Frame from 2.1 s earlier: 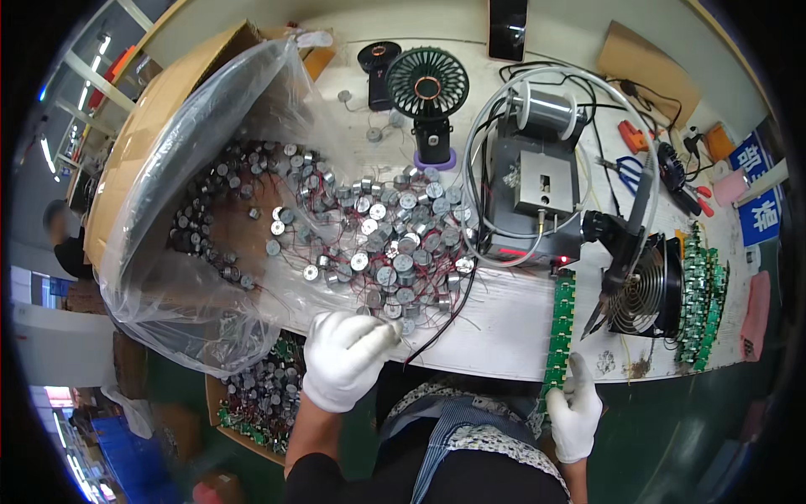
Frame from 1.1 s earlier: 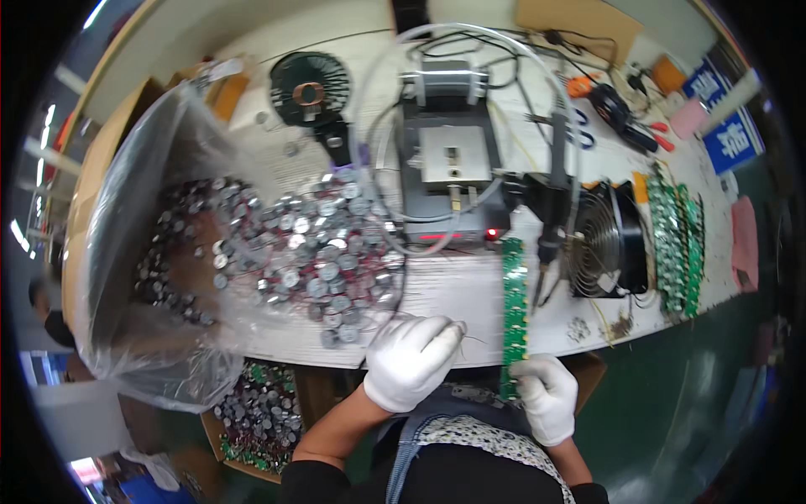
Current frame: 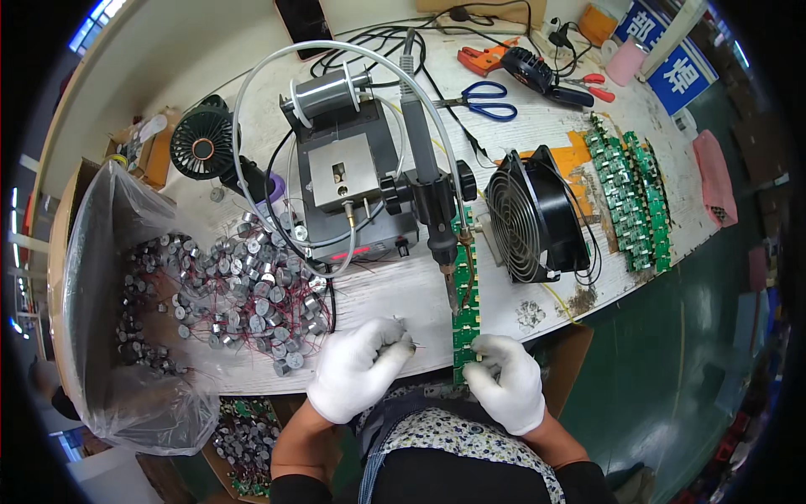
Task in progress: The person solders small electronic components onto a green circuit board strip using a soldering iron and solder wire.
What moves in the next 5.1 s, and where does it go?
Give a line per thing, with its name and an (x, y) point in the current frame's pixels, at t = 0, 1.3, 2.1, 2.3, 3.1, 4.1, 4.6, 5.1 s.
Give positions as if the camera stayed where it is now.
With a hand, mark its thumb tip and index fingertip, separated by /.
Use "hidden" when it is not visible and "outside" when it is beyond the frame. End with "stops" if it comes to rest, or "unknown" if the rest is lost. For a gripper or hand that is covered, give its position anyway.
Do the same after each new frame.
green circuit board strip: (466, 297) (456, 260) (457, 231) (457, 228) (464, 225) (469, 225) (463, 228) (462, 229)
small silver motor with wires: (401, 324) (397, 306) (401, 302) hidden hidden (407, 305) (413, 310) (414, 309)
left hand: (405, 343)/(397, 344) (430, 338)/(431, 332) (429, 320)/(429, 320) (427, 315)/(424, 318) (428, 317)/(426, 312) (432, 325)/(426, 322) (441, 328)/(424, 334) (431, 325)/(421, 326)
right hand: (470, 368)/(479, 341) (462, 349)/(472, 302) (466, 329)/(478, 274) (466, 323)/(476, 267) (469, 321)/(479, 266) (469, 325)/(487, 268) (465, 322)/(481, 269) (465, 321)/(474, 268)

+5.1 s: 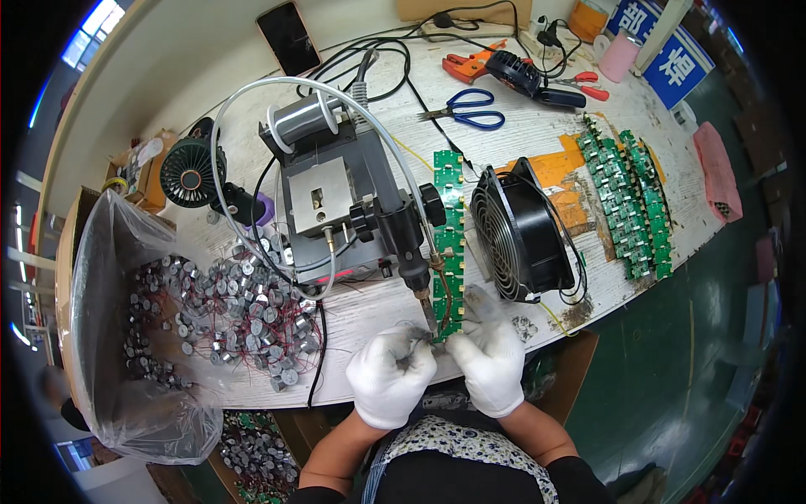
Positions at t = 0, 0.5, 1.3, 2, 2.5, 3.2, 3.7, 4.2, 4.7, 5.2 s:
green circuit board strip: (448, 246) (456, 244) (457, 244) (449, 247) (446, 253) (442, 263) (444, 268) (450, 256) (452, 250) (451, 246)
small silver motor with wires: (403, 326) (403, 325) (404, 324) (407, 322) (417, 330) (420, 325) (422, 324) (424, 320) stops
left hand: (420, 342)/(409, 344) (419, 338)/(413, 336) (421, 340)/(411, 339) (424, 339)/(410, 345) (407, 345)/(398, 347) (430, 355)/(416, 356) (420, 349)/(418, 348) (418, 345)/(414, 342) stops
right hand: (453, 339)/(462, 285) (455, 342)/(474, 285) (456, 341)/(473, 285) (451, 338)/(460, 284) (451, 342)/(455, 296) (444, 357)/(445, 344) (445, 357)/(448, 342) (448, 352)/(466, 300) (449, 343)/(464, 290) (450, 339)/(464, 286)

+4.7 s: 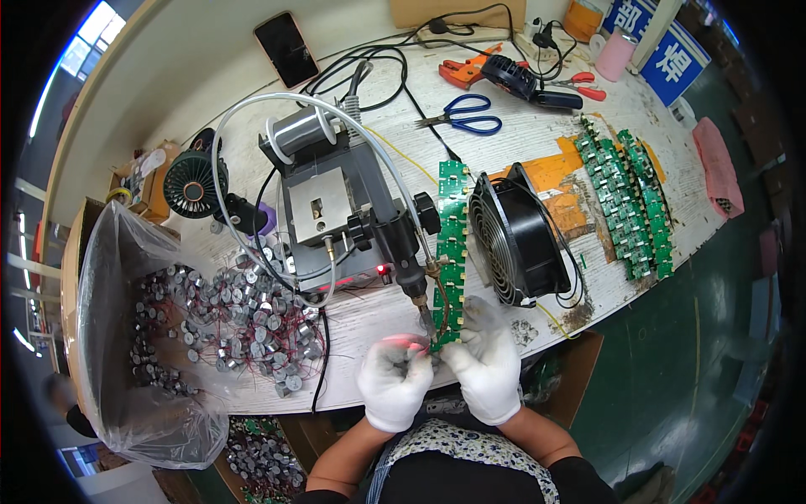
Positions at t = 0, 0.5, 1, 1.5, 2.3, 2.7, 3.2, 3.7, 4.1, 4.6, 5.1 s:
green circuit board strip: (451, 256) (450, 252) (454, 252) (449, 253) (446, 258) (455, 252) (438, 265) (452, 288) (450, 294) (448, 297) (444, 300)
small silver motor with wires: (426, 324) (423, 323) hidden hidden (425, 329) (425, 326) (425, 327) (401, 327) stops
left hand: (421, 347)/(410, 346) (422, 345)/(415, 342) (423, 346)/(414, 346) (421, 342)/(415, 342) (425, 346)/(415, 340) (424, 344)/(416, 339) (421, 348)/(413, 345) (418, 366)/(416, 361) (291, 327)/(269, 313) (336, 347)/(331, 346) (387, 361)/(383, 350)
right hand: (449, 348)/(463, 296) (450, 344)/(463, 291) (452, 348)/(468, 292) (452, 342)/(463, 291) (451, 351)/(456, 304) (451, 359)/(469, 307) (450, 351)/(456, 301) (462, 367)/(479, 318) (462, 366)/(474, 317) (460, 366)/(471, 320) (456, 367)/(466, 321)

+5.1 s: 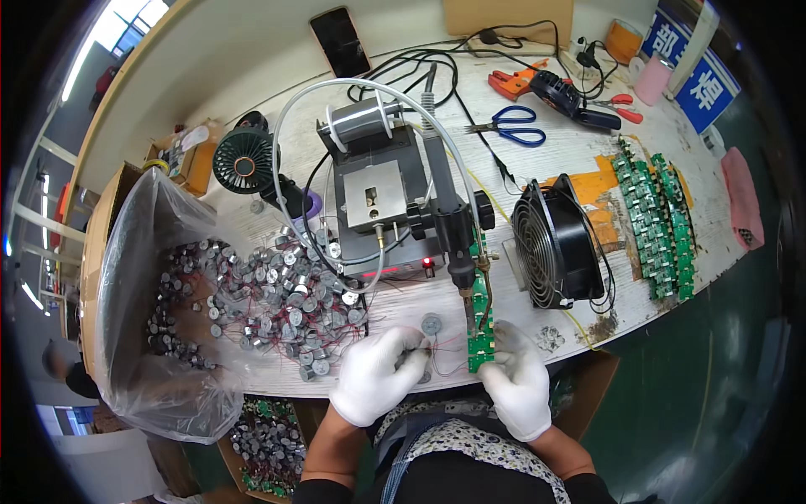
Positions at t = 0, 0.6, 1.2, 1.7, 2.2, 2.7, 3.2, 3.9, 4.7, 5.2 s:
green circuit board strip: (480, 300) (478, 297) (475, 302) (475, 302) (481, 297) (490, 285) (487, 272) (490, 271) (483, 278) (484, 277)
small silver motor with wires: hidden hidden (414, 334) (420, 332) (421, 331) (423, 332) (424, 327) (428, 319) hidden hidden
left hand: (419, 354)/(417, 342) (412, 352)/(411, 344) (454, 359)/(448, 351) (457, 355)/(448, 355) (455, 352)/(450, 352) (454, 350)/(448, 348) (454, 343)/(444, 344) stops
right hand: (484, 367)/(498, 323) (482, 367)/(493, 326) (483, 368)/(482, 343) (482, 371)/(478, 350) (481, 379)/(496, 334) (477, 376)/(496, 327) (477, 366)/(498, 314) (478, 362)/(499, 311) (477, 373)/(494, 323) (472, 371)/(491, 323)

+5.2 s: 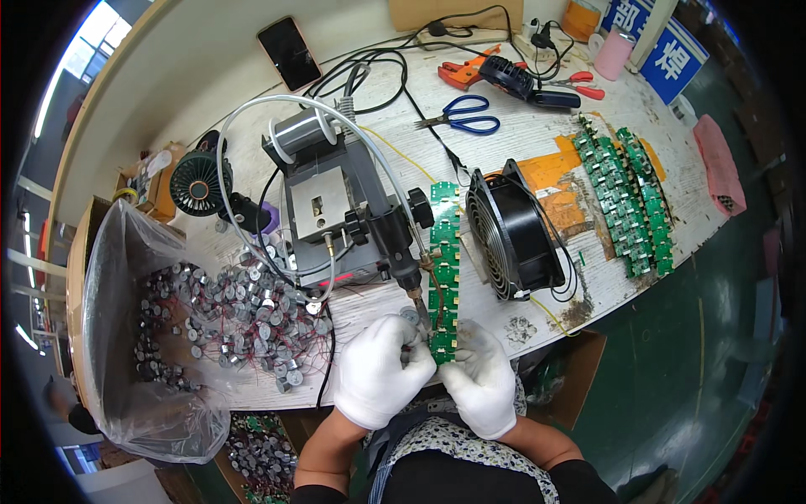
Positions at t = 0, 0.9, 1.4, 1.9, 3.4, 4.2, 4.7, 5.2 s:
green circuit board strip: (445, 273) (446, 272) (442, 283) (443, 275) (450, 297) (451, 300) (446, 296) (445, 297)
left hand: (419, 345)/(410, 343) (418, 345)/(412, 342) (420, 351)/(412, 346) (423, 341)/(417, 338) (431, 359)/(428, 351) (352, 328)/(344, 324) (420, 355)/(412, 350) (427, 355)/(423, 355)
right hand: (442, 369)/(456, 319) (445, 369)/(458, 318) (447, 372)/(460, 320) (448, 367)/(458, 314) (457, 359)/(472, 307) (456, 366)/(466, 319) (453, 371)/(454, 341) (453, 375)/(452, 350)

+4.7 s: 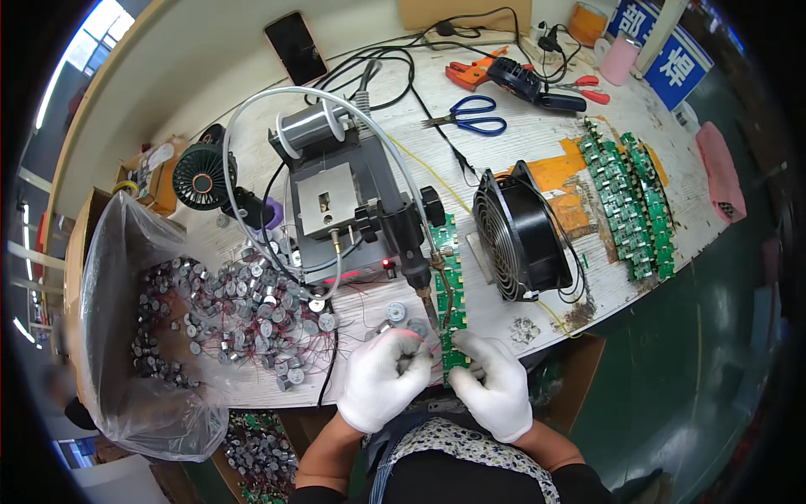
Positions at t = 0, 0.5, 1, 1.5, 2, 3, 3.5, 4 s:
green circuit board strip: (451, 296) (450, 297) (454, 290) (452, 278) (450, 280) (451, 279) (447, 290) (443, 299)
left hand: (424, 355)/(417, 349) (431, 355)/(426, 355) (429, 345)/(427, 348) (426, 338)/(420, 336) (426, 340)/(419, 334) (427, 339)/(419, 338) (428, 342)/(417, 343) (424, 347)/(418, 348)

